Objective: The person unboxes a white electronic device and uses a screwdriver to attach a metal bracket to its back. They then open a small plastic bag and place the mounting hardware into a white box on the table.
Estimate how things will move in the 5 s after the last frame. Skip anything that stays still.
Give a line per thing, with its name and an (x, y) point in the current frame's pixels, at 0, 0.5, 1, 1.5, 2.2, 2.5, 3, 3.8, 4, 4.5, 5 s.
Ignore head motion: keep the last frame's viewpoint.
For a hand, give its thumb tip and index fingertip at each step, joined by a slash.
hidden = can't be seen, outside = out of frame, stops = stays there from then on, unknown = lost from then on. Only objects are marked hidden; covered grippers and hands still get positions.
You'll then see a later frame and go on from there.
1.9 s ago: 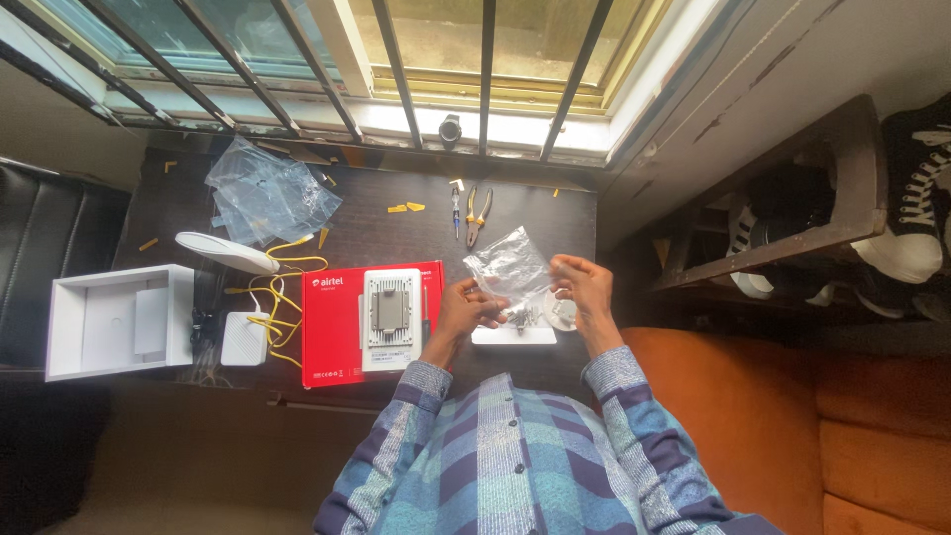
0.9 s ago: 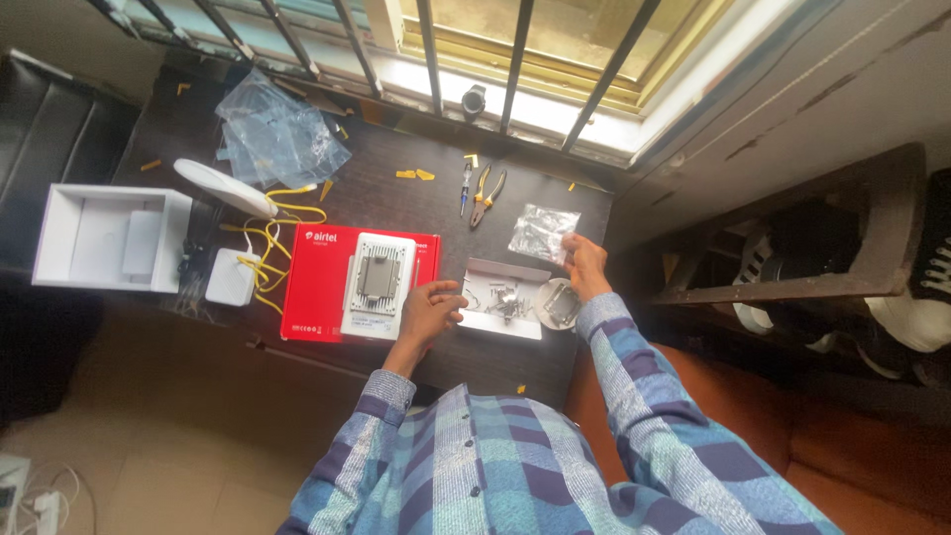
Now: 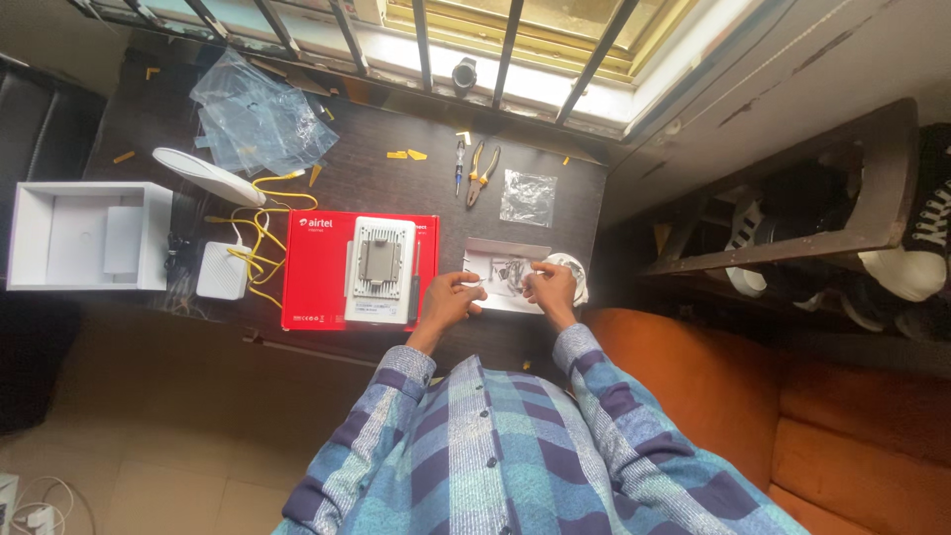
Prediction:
metal ring hose clamp: (519, 276) (504, 271) (505, 273) (510, 285) (555, 326) stops
left hand: (480, 291)/(477, 279) (487, 280)/(479, 270) (492, 277)/(493, 267) (494, 281)/(492, 271) (496, 306)/(497, 299) (499, 306)/(501, 300) (459, 284)/(459, 275) (343, 307)/(345, 307) (349, 311)/(351, 310) (355, 312)/(355, 310) (371, 310)/(373, 315)
right hand: (531, 277)/(532, 266) (518, 278)/(513, 268) (523, 280)/(518, 268) (524, 286)/(521, 276) (567, 334)/(569, 324) (564, 332)/(571, 322) (509, 285)/(512, 273) (385, 324)/(384, 270) (378, 334)/(378, 284) (380, 331)/(381, 284) (418, 308)/(420, 275)

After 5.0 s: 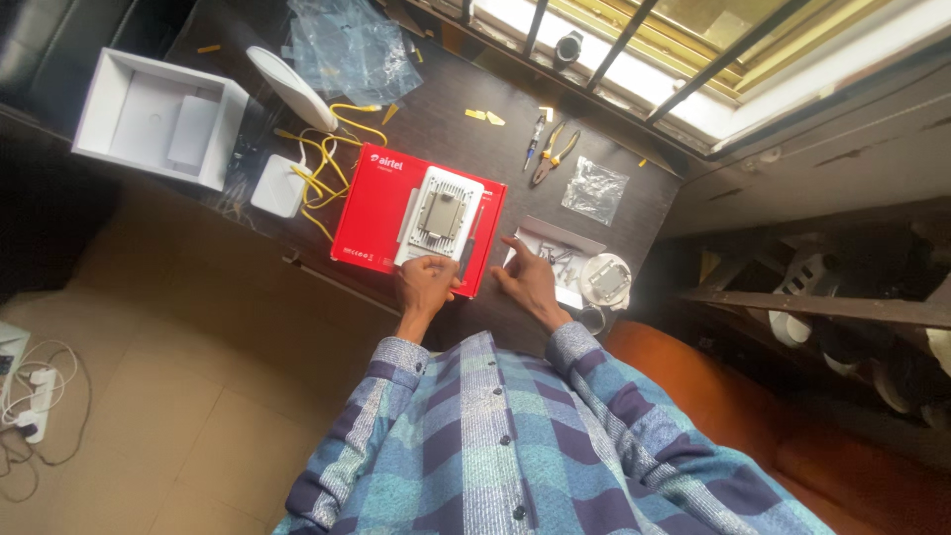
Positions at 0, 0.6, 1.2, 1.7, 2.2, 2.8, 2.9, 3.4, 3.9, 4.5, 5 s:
small metal screw: hidden hidden hidden hidden hidden hidden hidden hidden (488, 249) (438, 225) (384, 208)
left hand: (455, 262)/(454, 267) (509, 270)/(507, 273) (522, 270)/(520, 270) (521, 272)/(519, 272) (517, 272)/(515, 274) (514, 273)/(512, 274) (510, 274)/(508, 275) (481, 269)/(480, 270) (474, 240)/(480, 246) (406, 215)/(409, 220) (368, 203)/(362, 192)
right hand: (497, 272)/(507, 241) (583, 296)/(576, 272) (578, 304)/(578, 268) (573, 301)/(573, 278) (590, 293)/(595, 247) (583, 274)/(581, 269) (579, 268)/(579, 263) (561, 257)/(564, 256) (494, 249)/(492, 246) (429, 226)/(431, 219) (448, 213)/(448, 208)

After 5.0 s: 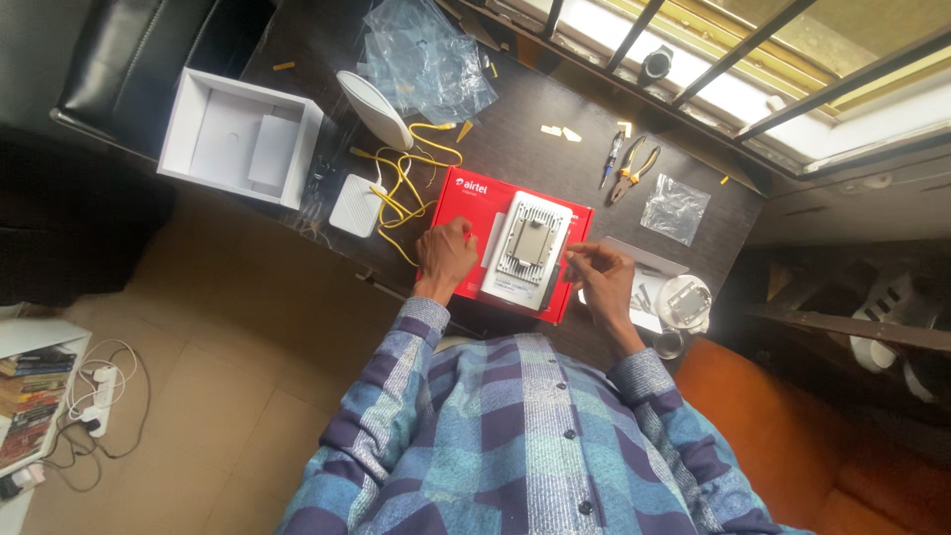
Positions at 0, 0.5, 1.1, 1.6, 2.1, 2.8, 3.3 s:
left hand: (475, 239)/(467, 227) (501, 245)/(496, 241) (495, 239)/(489, 239) (629, 304)/(617, 301) (635, 326)/(623, 320) (640, 328)/(628, 323) (581, 285)/(573, 282)
right hand: (569, 255)/(567, 248) (613, 266)/(611, 261) (630, 285)/(629, 278) (670, 295)/(671, 291) (665, 295)/(666, 291) (670, 280)/(660, 281) (646, 278)/(635, 277)

